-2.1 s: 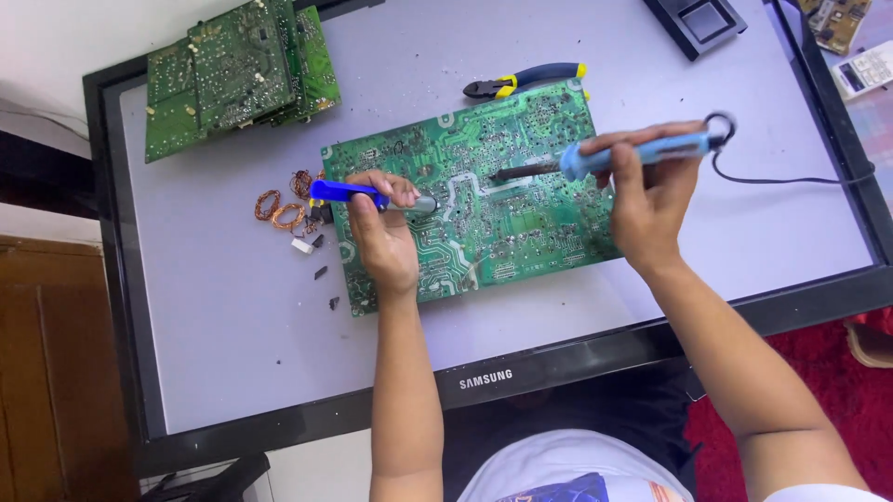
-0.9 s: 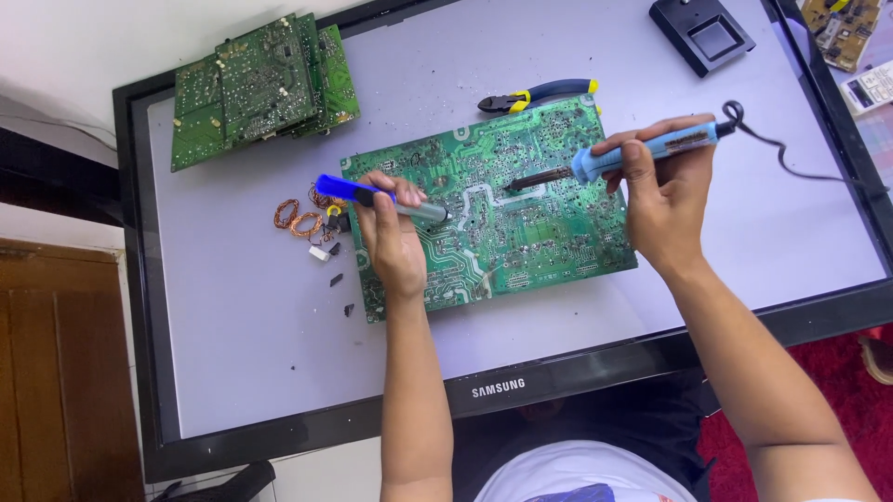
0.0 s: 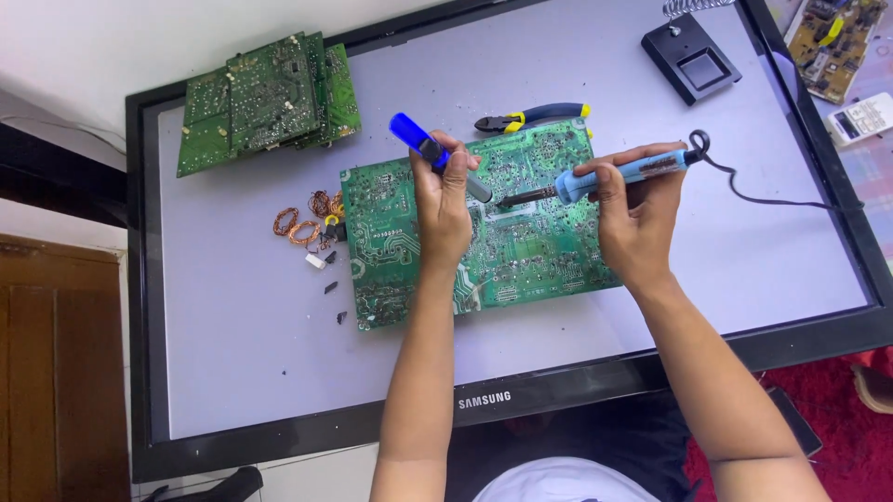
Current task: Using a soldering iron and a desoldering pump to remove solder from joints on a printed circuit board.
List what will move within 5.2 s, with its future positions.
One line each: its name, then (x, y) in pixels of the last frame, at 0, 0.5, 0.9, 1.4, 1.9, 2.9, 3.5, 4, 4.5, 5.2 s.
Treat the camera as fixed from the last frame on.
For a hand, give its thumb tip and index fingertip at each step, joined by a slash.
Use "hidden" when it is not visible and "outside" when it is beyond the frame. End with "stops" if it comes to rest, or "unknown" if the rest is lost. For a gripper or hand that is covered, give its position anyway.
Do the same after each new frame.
light blue soldering iron: (597, 180) (600, 176) (621, 183) (647, 181) (635, 175) (595, 166) (606, 170) (598, 173) stops
blue and silver desoldering pump: (442, 160) (435, 166) (453, 164) (452, 163) (464, 170) (399, 222) (404, 206) (372, 208) stops
left hand: (455, 156)/(458, 147) (448, 161)/(452, 153) (470, 163)/(470, 155) (470, 163)/(470, 151) (481, 173)/(489, 170) (355, 227)/(416, 234) (403, 206)/(422, 205) (381, 200)/(376, 192) stops
right hand: (600, 162)/(624, 158) (603, 161)/(626, 157) (637, 167)/(653, 166) (671, 165)/(690, 163) (660, 158)/(677, 160) (619, 142)/(628, 143) (638, 147)/(646, 154) (628, 151)/(636, 156) stops

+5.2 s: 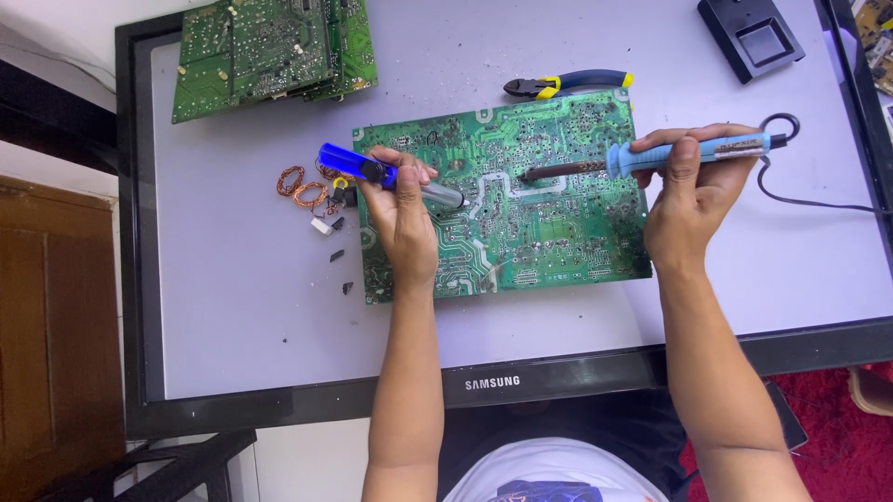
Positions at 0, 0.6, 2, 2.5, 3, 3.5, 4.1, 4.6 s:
light blue soldering iron: (647, 158) (647, 158) (650, 154) (674, 161) (657, 146) (617, 104) (545, 101) (634, 114)
blue and silver desoldering pump: (392, 177) (389, 177) (468, 136) (484, 145) (420, 167) (418, 198) (428, 175) (411, 173)
left hand: (404, 170)/(398, 160) (401, 171)/(396, 162) (481, 130)/(475, 110) (502, 138)/(504, 129) (434, 162)/(434, 151) (370, 205)/(433, 211) (425, 174)/(450, 174) (412, 168)/(426, 158)
right hand: (689, 138)/(699, 142) (688, 135)/(697, 141) (682, 126)/(693, 129) (712, 134)/(720, 136) (696, 120)/(701, 128) (619, 82)/(639, 67) (536, 103)/(534, 79) (647, 80)/(664, 81)

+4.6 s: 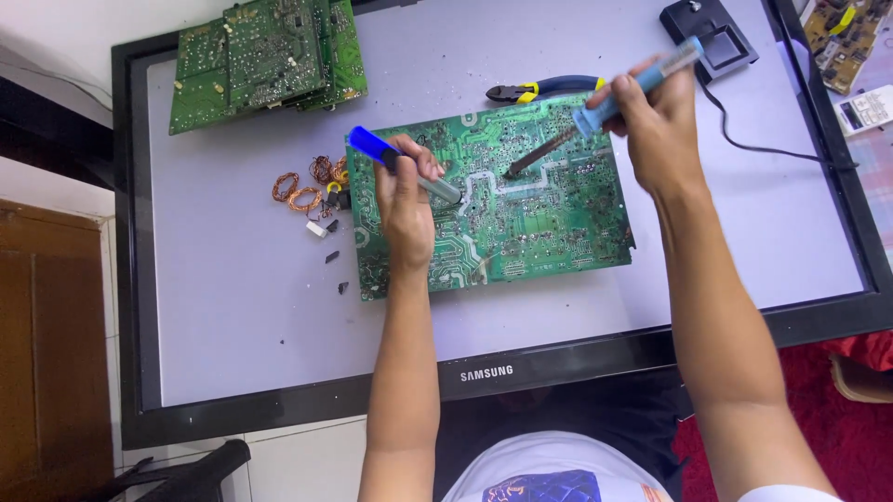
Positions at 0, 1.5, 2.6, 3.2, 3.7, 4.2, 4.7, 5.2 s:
light blue soldering iron: (607, 109) (584, 86) (498, 83) (492, 84) (491, 85) (511, 119) (606, 105) (612, 106)
blue and silver desoldering pump: (405, 166) (382, 164) stops
left hand: (406, 161)/(419, 152) (395, 155)/(392, 147) (391, 157)/(388, 148) (391, 157)/(387, 148) (390, 158)/(387, 148) (390, 157)/(387, 150) (396, 158)/(392, 149) (389, 157)/(385, 148)
right hand: (617, 77)/(632, 78) (594, 39)/(609, 42) (472, 32)/(487, 57) (463, 38)/(477, 62) (459, 51)/(473, 66) (491, 143)/(496, 130) (622, 66)/(640, 64) (633, 63)/(649, 68)

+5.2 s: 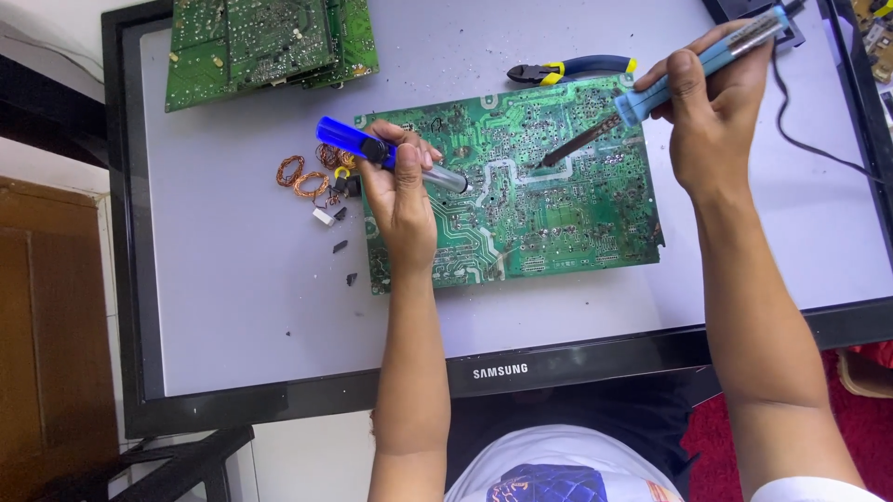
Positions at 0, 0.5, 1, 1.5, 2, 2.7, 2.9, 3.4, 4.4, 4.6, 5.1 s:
light blue soldering iron: (653, 95) (656, 103) (650, 119) (658, 118) (651, 123) (627, 132) (630, 144) (654, 145) (710, 129) (700, 131) (676, 128)
blue and silver desoldering pump: (393, 156) (396, 155) (396, 153) (398, 154) (399, 155) (403, 154) (409, 151) (462, 129) (507, 129) (499, 136) (457, 165)
left hand: (406, 147)/(401, 137) (409, 148)/(405, 137) (409, 146)/(404, 136) (410, 147)/(406, 137) (410, 147)/(406, 137) (418, 148)/(413, 135) (419, 145)/(413, 123) (480, 119)/(472, 103) (529, 129)/(529, 123) (522, 133)/(523, 126) (426, 176)/(470, 176)
right hand: (681, 47)/(699, 52) (686, 62)/(705, 61) (674, 88)/(694, 87) (691, 84)/(697, 89) (677, 92)/(695, 93) (631, 106)/(656, 102) (627, 127)/(655, 121) (652, 127)/(681, 127) (745, 98)/(767, 98) (736, 99)/(748, 101) (715, 101)/(719, 105)

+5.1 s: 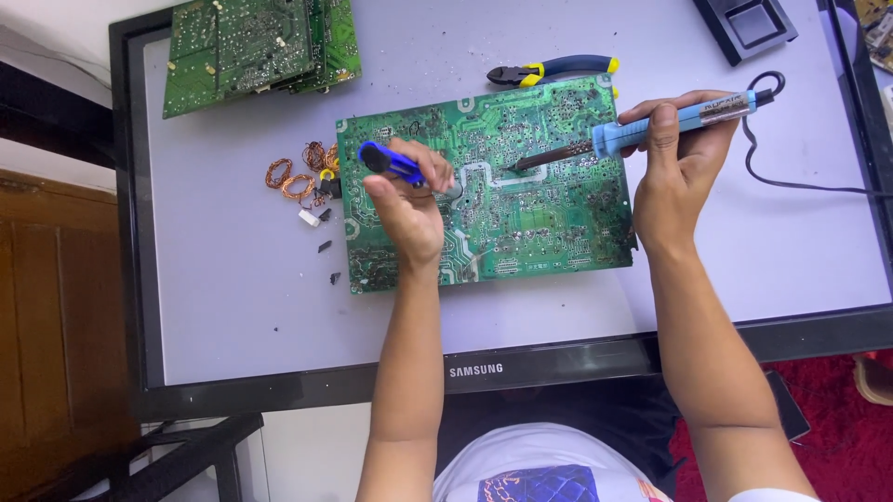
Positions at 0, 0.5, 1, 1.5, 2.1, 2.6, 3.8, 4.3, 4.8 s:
light blue soldering iron: (633, 132) (623, 136) (625, 135) (612, 160) (616, 157) (611, 154) (628, 110) (549, 44) (515, 54)
blue and silver desoldering pump: (412, 172) (415, 159) (399, 159) (391, 155) stops
left hand: (377, 183)/(429, 181) (409, 154)/(435, 157) (414, 156)/(419, 144) (411, 149)/(402, 132) stops
right hand: (669, 105)/(676, 109) (643, 111)/(665, 108) (658, 112)/(671, 115) (632, 139)/(653, 138) (635, 138)/(656, 134) (634, 141)/(653, 133) (660, 78)/(678, 75) outside/(544, 34) (512, 19)/(504, 40)

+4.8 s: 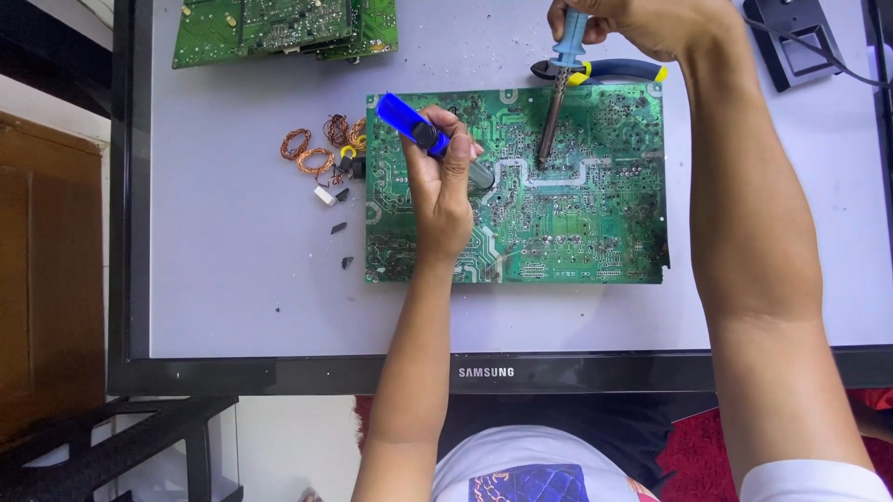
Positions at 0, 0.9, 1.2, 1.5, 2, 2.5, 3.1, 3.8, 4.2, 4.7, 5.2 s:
light blue soldering iron: (569, 50) (653, 67) (654, 72) (670, 103) (680, 134) (678, 159) (668, 158) (675, 189) (672, 168) (669, 146) (665, 139)
blue and silver desoldering pump: (437, 142) (436, 143) (437, 143) (438, 143) (436, 145) (438, 144) (438, 146) (437, 145) (435, 145) (443, 143) (456, 136)
left hand: (460, 139)/(454, 123) (459, 139)/(453, 120) (459, 140)/(453, 121) (459, 140)/(453, 121) (458, 139)/(452, 122) (459, 141)/(453, 122) (462, 141)/(456, 123) (458, 141)/(452, 123) (459, 141)/(453, 124) (465, 141)/(464, 120) (477, 135)/(473, 115)
right hand: (573, 13)/(560, 33) (690, 8)/outside (688, 13)/(696, 19) (703, 72)/(719, 61) (721, 105)/(728, 113) (713, 139)/(729, 141) (692, 150)/(709, 142) (694, 180)/(722, 180) (684, 151)/(721, 150) (678, 122)/(708, 123) (674, 116)/(696, 116)

